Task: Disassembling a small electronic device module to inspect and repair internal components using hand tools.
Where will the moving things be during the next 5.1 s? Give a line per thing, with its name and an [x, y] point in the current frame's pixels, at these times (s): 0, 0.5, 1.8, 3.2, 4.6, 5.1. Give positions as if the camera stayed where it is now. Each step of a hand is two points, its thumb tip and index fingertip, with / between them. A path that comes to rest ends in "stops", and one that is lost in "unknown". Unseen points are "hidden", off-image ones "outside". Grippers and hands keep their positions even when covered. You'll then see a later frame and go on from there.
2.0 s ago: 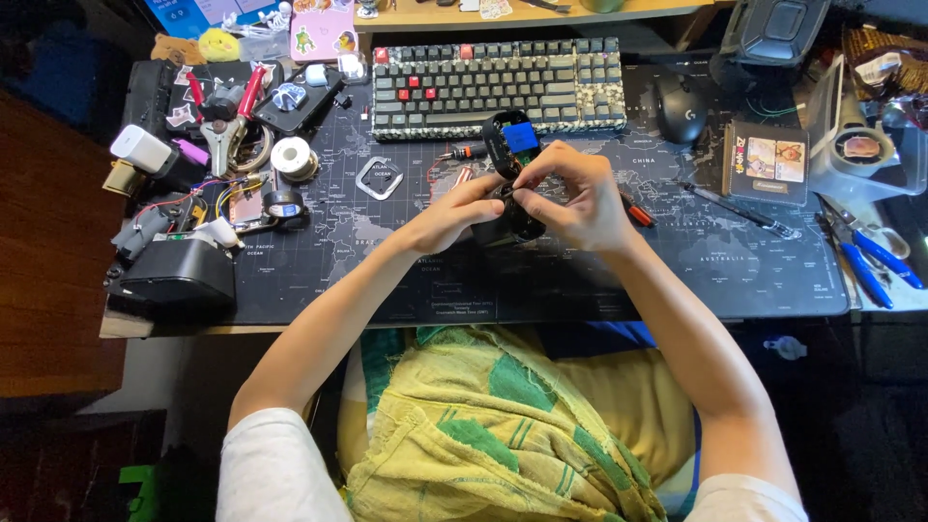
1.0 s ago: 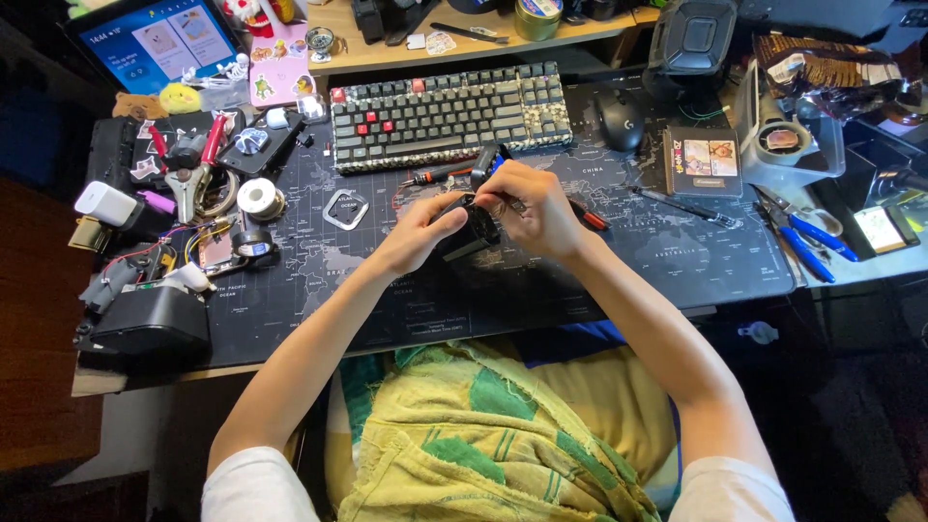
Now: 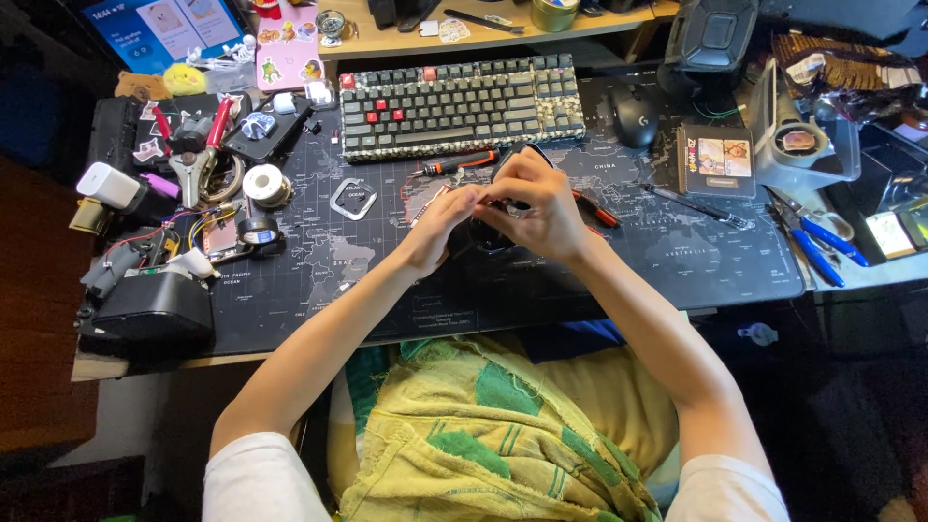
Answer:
opened black speaker with blue battery: [490, 225] [478, 225] [440, 183] [439, 197] [445, 169] [427, 160]
red and black handled pliers: [593, 209] [593, 209] [502, 191] [456, 203] [470, 190] [459, 191]
left hand: [475, 187]/[501, 199] [473, 188]/[493, 200] [399, 156]/[446, 164] [402, 151]/[457, 180] [431, 187]/[441, 138] [445, 194]/[428, 132]
right hand: [472, 205]/[482, 202] [471, 205]/[473, 197] [513, 214]/[525, 212] [470, 227]/[492, 224] [484, 216]/[509, 223] [471, 213]/[501, 222]

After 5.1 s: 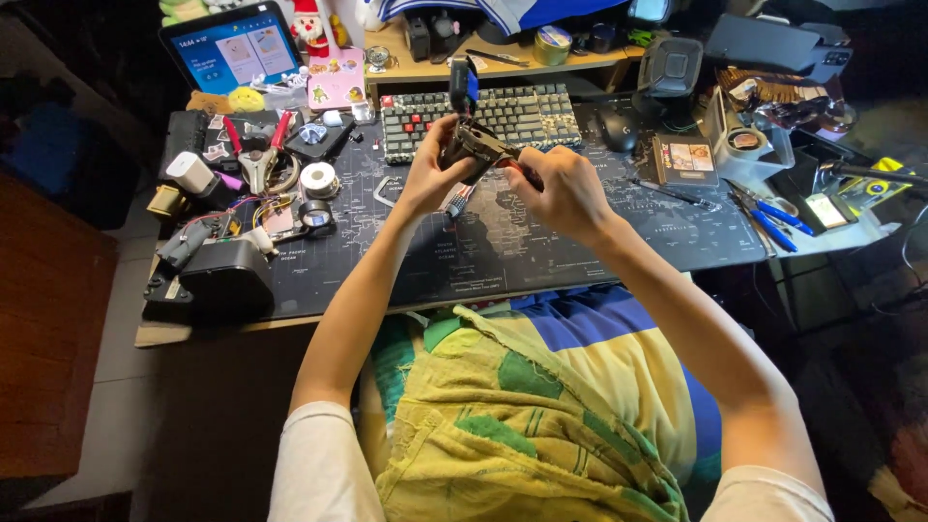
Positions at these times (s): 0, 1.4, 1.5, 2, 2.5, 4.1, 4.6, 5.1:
opened black speaker with blue battery: [465, 141] [467, 150] [462, 152] [462, 154] [455, 149] [454, 123] stops
red and black handled pliers: [497, 154] [489, 156] [483, 158] [483, 151] [489, 154] [560, 199] stops
left hand: [479, 167]/[466, 119] [463, 150]/[481, 130] [446, 135]/[474, 130] [451, 122]/[473, 137] [445, 124]/[453, 134] [416, 102]/[449, 111] [414, 113]/[443, 116] [412, 110]/[441, 113]
right hand: [507, 170]/[529, 181] [493, 169]/[518, 180] [491, 173]/[516, 181] [483, 173]/[502, 173] [495, 172]/[511, 173] unknown

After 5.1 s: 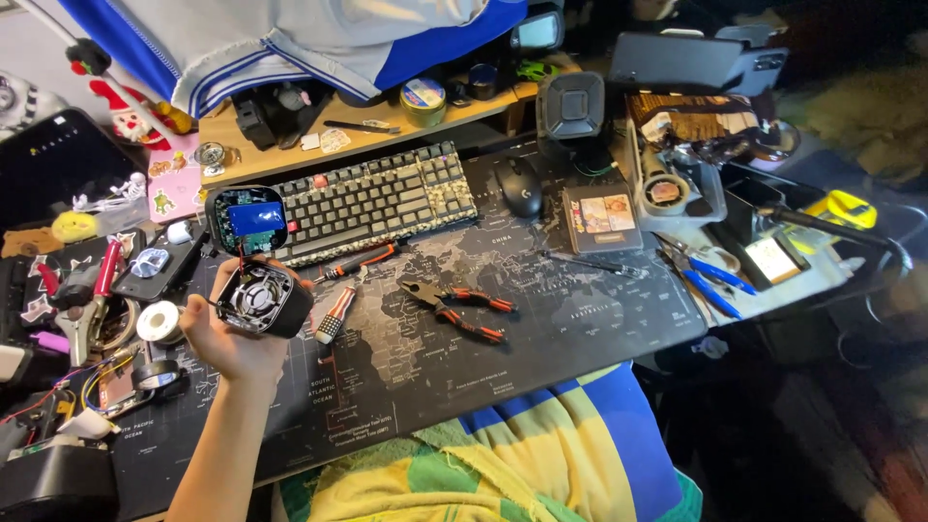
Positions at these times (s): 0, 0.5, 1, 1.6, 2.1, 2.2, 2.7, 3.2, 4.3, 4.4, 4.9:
opened black speaker with blue battery: [262, 284] [223, 290] [233, 279] [307, 254] [297, 289] [294, 289] [295, 278] [291, 287] [320, 307] stops
red and black handled pliers: [454, 306] [454, 306] [454, 306] [454, 306] [432, 270] [433, 262] [360, 239] [357, 219] [333, 226] stops
left hand: [190, 296]/[253, 266] [157, 302]/[207, 270] [179, 287]/[212, 262] [286, 250]/[298, 232] [248, 272]/[298, 251] [243, 273]/[292, 250] [243, 270]/[284, 245] [239, 274]/[291, 251] [267, 285]/[327, 291] [262, 288]/[327, 295] [272, 288]/[331, 293]
right hand: [687, 506]/[686, 506] [705, 502]/[706, 495] [706, 453]/[706, 440] [475, 340]/[472, 314] [440, 285]/[429, 261] [436, 280]/[424, 253] [347, 261]/[380, 262] [336, 284]/[373, 248] [370, 224]/[340, 246] [375, 226]/[344, 248] [360, 218]/[346, 241]

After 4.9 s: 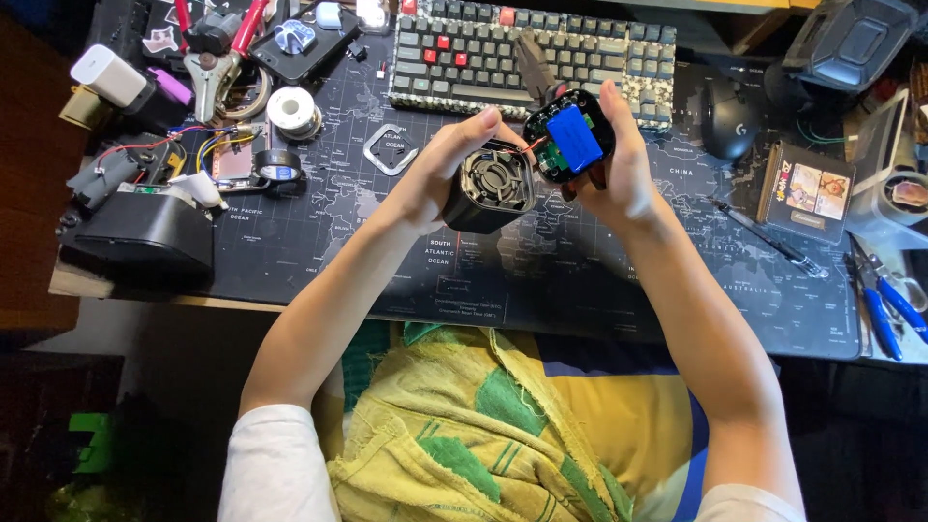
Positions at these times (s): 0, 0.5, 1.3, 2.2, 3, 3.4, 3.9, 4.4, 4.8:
opened black speaker with blue battery: [515, 174] [517, 176] [521, 165] [522, 170] [521, 172] [515, 173] [514, 174] [524, 180] [528, 188]
red and black handled pliers: [544, 81] [544, 85] [597, 85] [638, 77] [597, 90] [596, 97] [596, 93] [608, 87] [600, 92]
left hand: [497, 124]/[530, 160] [502, 130]/[528, 165] [491, 134]/[525, 143] [505, 157]/[532, 134] [504, 127]/[532, 138] [501, 123]/[525, 139] [497, 132]/[520, 142] [513, 151]/[531, 149] [531, 168]/[536, 152]
right hand: [608, 81]/[552, 104] [602, 83]/[530, 109] [599, 97]/[578, 135] [582, 112]/[588, 115] [560, 119]/[568, 111] [557, 122]/[563, 120] [562, 120]/[565, 119] [562, 125]/[565, 112] [560, 131]/[565, 119]

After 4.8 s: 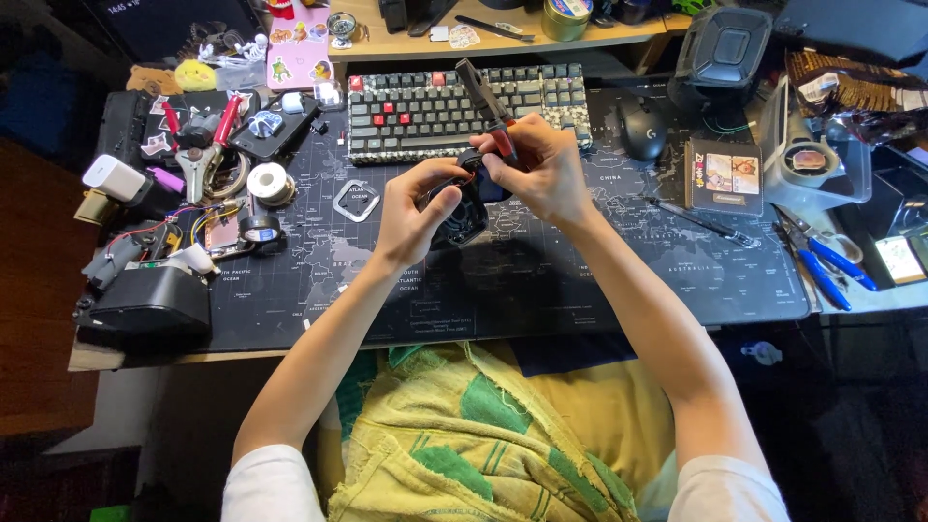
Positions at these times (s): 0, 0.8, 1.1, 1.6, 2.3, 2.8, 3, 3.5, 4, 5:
opened black speaker with blue battery: [465, 207] [465, 215] [464, 215] [467, 223] [466, 221] [462, 221] [463, 216] [470, 204] [481, 218] [452, 185]
red and black handled pliers: [493, 120] [496, 133] [502, 126] [509, 124] [515, 130] [510, 123] [506, 114] [539, 97] [537, 91] [510, 135]
left hand: [460, 189]/[469, 178] [465, 205]/[472, 181] [464, 213]/[472, 183] [477, 246]/[475, 194] [495, 268]/[479, 202] [483, 260]/[473, 200] [472, 237]/[473, 190] [455, 167]/[424, 207] [485, 190]/[482, 204] [422, 146]/[449, 160]
right hand: [484, 157]/[484, 148] [482, 162]/[485, 161] [482, 163]/[487, 151] [481, 174]/[487, 156] [481, 191]/[487, 168] [480, 183]/[486, 163] [477, 168]/[478, 153] [527, 108]/[509, 117] [536, 103]/[514, 119] [514, 146]/[528, 179]

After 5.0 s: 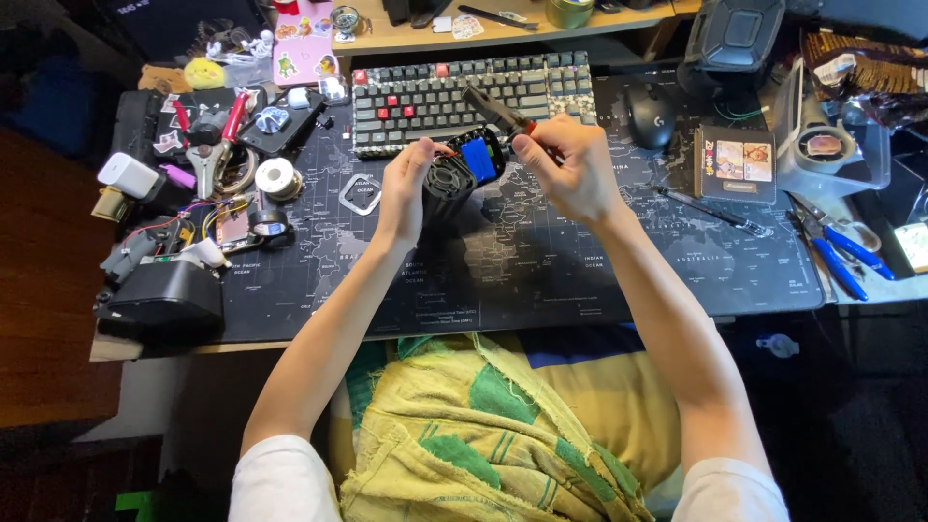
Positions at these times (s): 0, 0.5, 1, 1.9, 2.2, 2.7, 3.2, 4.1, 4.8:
opened black speaker with blue battery: [455, 177] [442, 173] [444, 176] [442, 184] [440, 188] [438, 196] [437, 187] [440, 184] [446, 181]
red and black handled pliers: [513, 125] [477, 158] [469, 168] [464, 184] [466, 185] [464, 188] [466, 181] stops
left hand: [424, 138]/[453, 151] [386, 134]/[434, 140] [390, 140]/[443, 141] [384, 132]/[443, 150] [391, 130]/[450, 156] [398, 128]/[457, 162] [390, 127]/[454, 153] [413, 141]/[445, 148] [416, 144]/[442, 151]
right hand: [516, 136]/[532, 169] [485, 172]/[505, 194] [472, 185]/[494, 200] [473, 199]/[500, 213] [471, 200]/[502, 212] [473, 199]/[504, 212] [473, 198]/[501, 209] stops

